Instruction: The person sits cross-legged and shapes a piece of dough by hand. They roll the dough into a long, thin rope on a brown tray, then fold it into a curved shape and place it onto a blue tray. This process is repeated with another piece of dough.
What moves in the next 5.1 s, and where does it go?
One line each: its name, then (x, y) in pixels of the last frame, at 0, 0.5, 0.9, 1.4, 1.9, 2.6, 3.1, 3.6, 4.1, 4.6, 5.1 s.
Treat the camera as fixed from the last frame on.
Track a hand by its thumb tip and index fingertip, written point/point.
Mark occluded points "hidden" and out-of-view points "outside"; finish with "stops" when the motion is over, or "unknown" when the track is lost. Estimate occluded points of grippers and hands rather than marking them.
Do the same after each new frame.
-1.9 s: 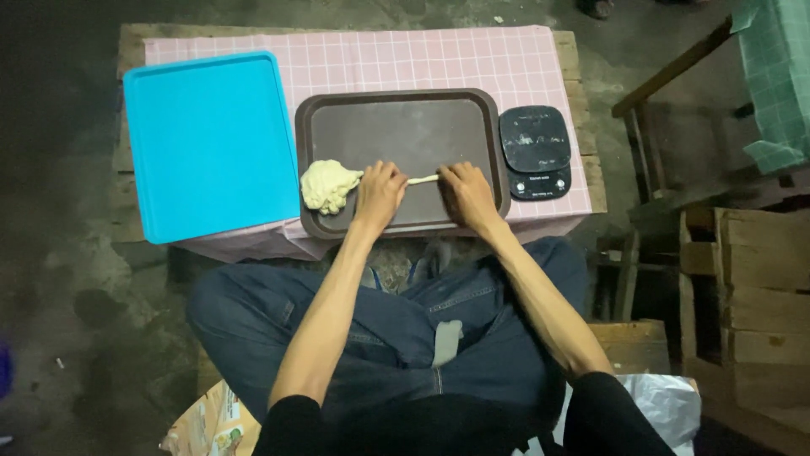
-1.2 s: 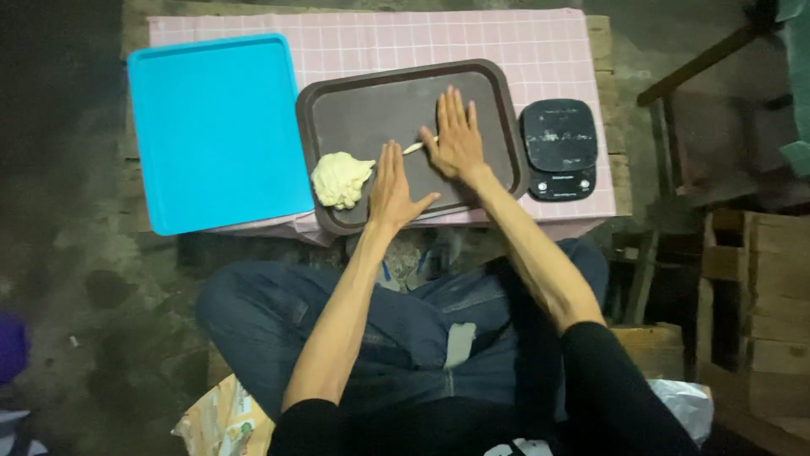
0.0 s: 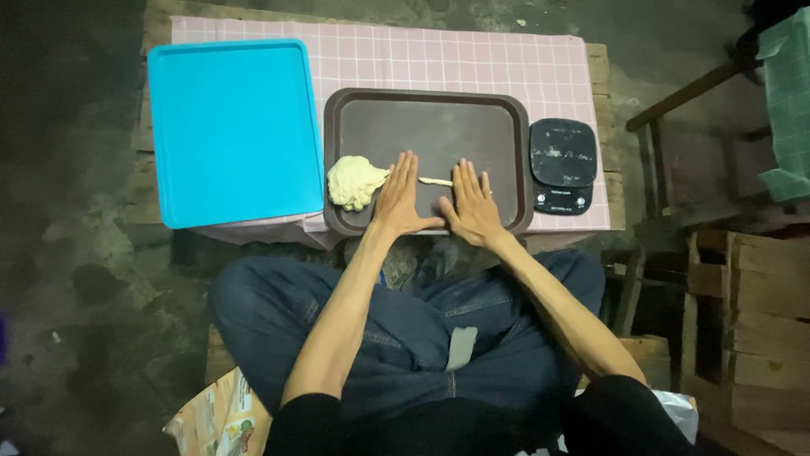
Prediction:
thin dough rope: (435, 181) (431, 158) (451, 195) (456, 192) (456, 175) (455, 200) (458, 215) (463, 220) (466, 213) (466, 209) (468, 204)
left hand: (443, 226)/(416, 158) (447, 226)/(414, 158) (446, 203)/(440, 174) (442, 194)/(440, 189) (428, 164)/(432, 155) (436, 161)/(449, 152) (466, 183)/(464, 177) (468, 210)/(471, 195) (474, 218)/(476, 202) (470, 215)/(476, 199) (467, 212)/(469, 190)
right hand: (438, 201)/(455, 169) (440, 153)/(461, 123) (449, 208)/(468, 181) (476, 200)/(481, 198) (482, 196)/(481, 186) (480, 196)/(485, 179) (475, 200)/(476, 193) (478, 208)/(479, 198) (474, 209)/(478, 203) (477, 207)/(483, 202) (476, 215)/(476, 200)

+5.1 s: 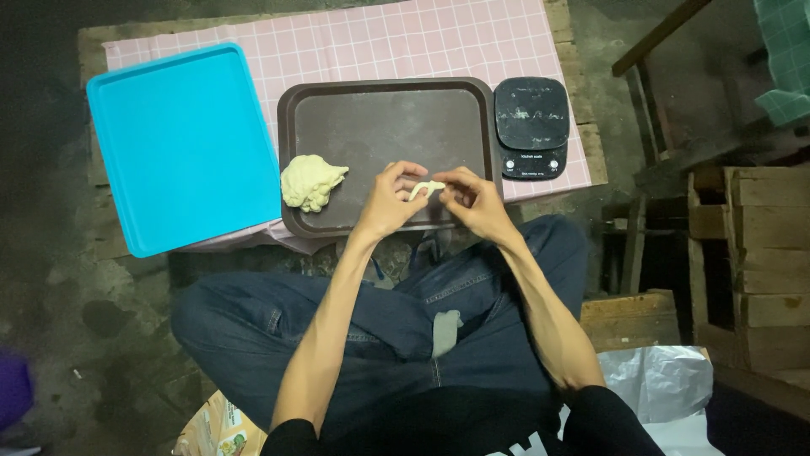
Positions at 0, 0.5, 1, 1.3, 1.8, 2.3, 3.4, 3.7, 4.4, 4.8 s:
left hand: (428, 196)/(426, 172) (423, 196)/(420, 168) (414, 203)/(416, 187) (417, 199)/(416, 193) (418, 194)/(419, 199) (423, 203)/(419, 204) (419, 195)/(417, 183) (411, 195)/(410, 184) (421, 191)/(421, 182) (411, 193)/(412, 183)

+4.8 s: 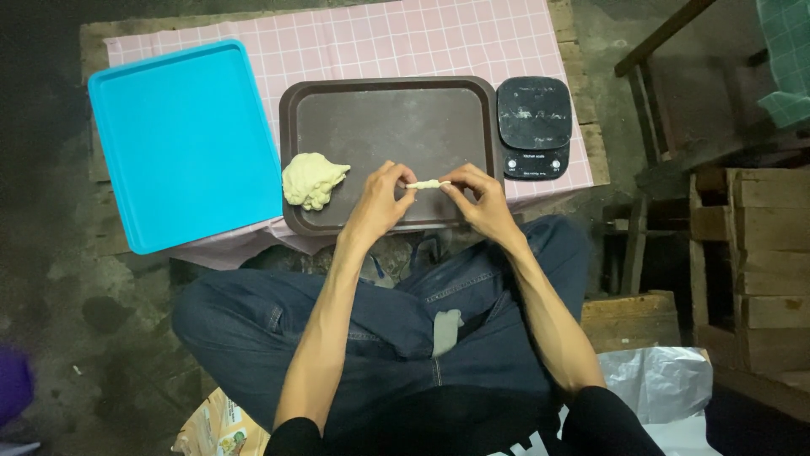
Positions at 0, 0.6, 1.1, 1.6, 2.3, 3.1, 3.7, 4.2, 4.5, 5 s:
thin dough rope: (428, 184) (435, 179) (427, 180) (288, 162) (245, 143) (246, 144) (246, 146) (245, 141) (239, 145) (226, 146)
left hand: (413, 192)/(414, 182) (420, 185)/(421, 183) (418, 189)/(417, 172) (277, 176)/(280, 155) (242, 154)/(244, 149) (242, 153)/(248, 149) (247, 155)/(251, 150) (251, 153)/(247, 152) (241, 157)/(239, 156) (227, 156)/(223, 157)
right hand: (443, 186)/(438, 181) (447, 180)/(443, 175) (447, 176)/(443, 173) (292, 149)/(291, 142) (246, 145)/(234, 129) (248, 140)/(233, 133) (239, 142)/(238, 136) (235, 128)/(237, 124) (237, 134)/(238, 128) (224, 138)/(229, 138)

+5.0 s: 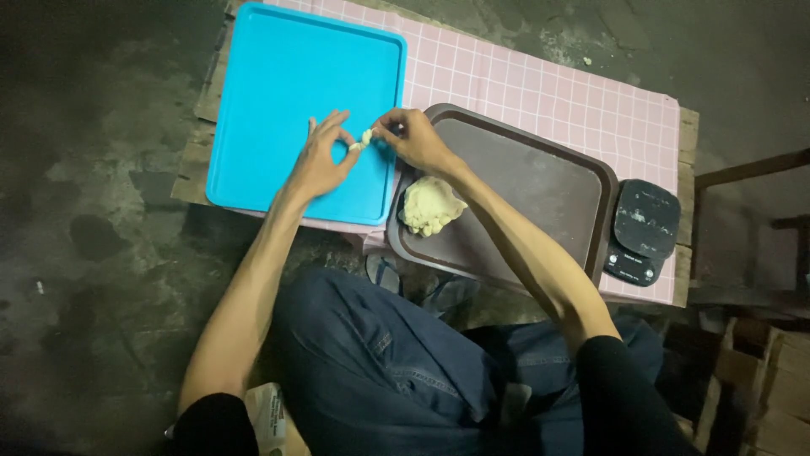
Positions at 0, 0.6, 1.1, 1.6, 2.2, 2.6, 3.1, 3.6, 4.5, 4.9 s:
thin dough rope: (364, 139) (377, 121) (385, 85) (393, 81) (393, 82) (396, 79) (397, 76) (397, 82) stops
left hand: (359, 148)/(354, 148) (376, 133)/(370, 135) (383, 98)/(378, 100) (394, 90)/(390, 95) (383, 98)/(389, 99) (392, 103)/(396, 100) (389, 116)/(397, 87) (400, 93)/(399, 93) stops
right hand: (370, 133)/(372, 133) (382, 106)/(382, 112) (392, 70)/(397, 72) (405, 61)/(408, 64) (398, 64)/(397, 64) (399, 71)/(398, 76) (410, 66)/(412, 72) (403, 70)/(408, 76) (406, 61)/(390, 63) (394, 62)/(389, 62)

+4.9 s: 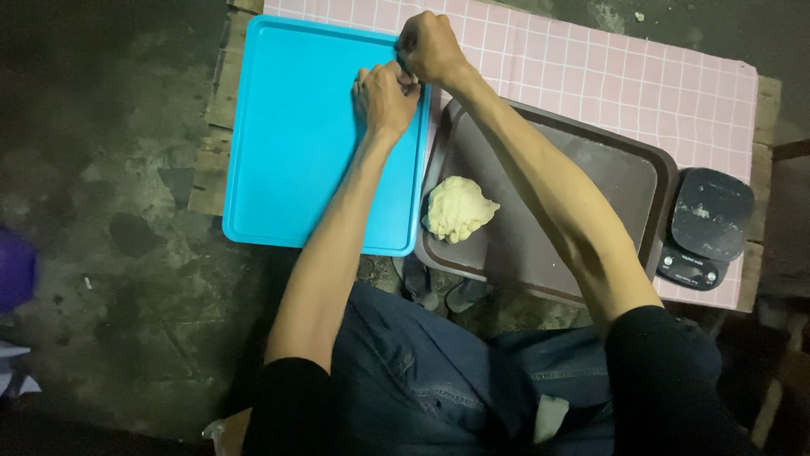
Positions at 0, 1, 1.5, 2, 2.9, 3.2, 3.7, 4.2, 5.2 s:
left hand: (415, 81)/(408, 86) (409, 96)/(412, 96) (414, 108)/(410, 98) (402, 103)/(408, 94) (382, 92)/(383, 88) (373, 91)/(371, 87) (474, 231)/(485, 177) (473, 231)/(477, 201) (473, 230)/(473, 206)
right hand: (408, 48)/(402, 49) (398, 15)/(418, 55) (382, 33)/(400, 51) (376, 23)/(387, 16) (464, 61)/(459, 66) (502, 190)/(491, 170) (479, 229)/(475, 208) (496, 233)/(489, 221) (518, 259)/(518, 247)

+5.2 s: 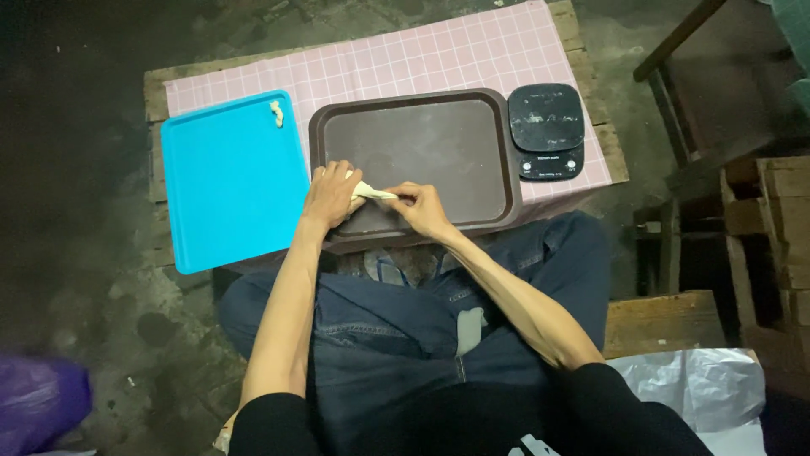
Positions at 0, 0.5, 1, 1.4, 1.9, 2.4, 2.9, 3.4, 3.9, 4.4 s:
small dough piece: (385, 195) (460, 191) (555, 127) (575, 111) (574, 110) (569, 113) (565, 116) (561, 118) (562, 102) (447, 177)
left hand: (365, 200)/(355, 181) (365, 200)/(354, 176) (369, 167)/(350, 152) (409, 227)/(399, 183) (424, 232)/(408, 177) (427, 227)/(406, 174) (418, 236)/(409, 190) (422, 228)/(424, 216) (422, 168)/(416, 171) (366, 122)/(364, 128)
right hand: (387, 202)/(381, 192) (459, 192)/(456, 181) (551, 134)/(559, 122) (557, 119)/(559, 115) (572, 115)/(577, 105) (517, 88)/(528, 71) (546, 88)/(548, 80) (559, 128)/(567, 116) (565, 103)/(568, 103) (449, 182)/(445, 174)

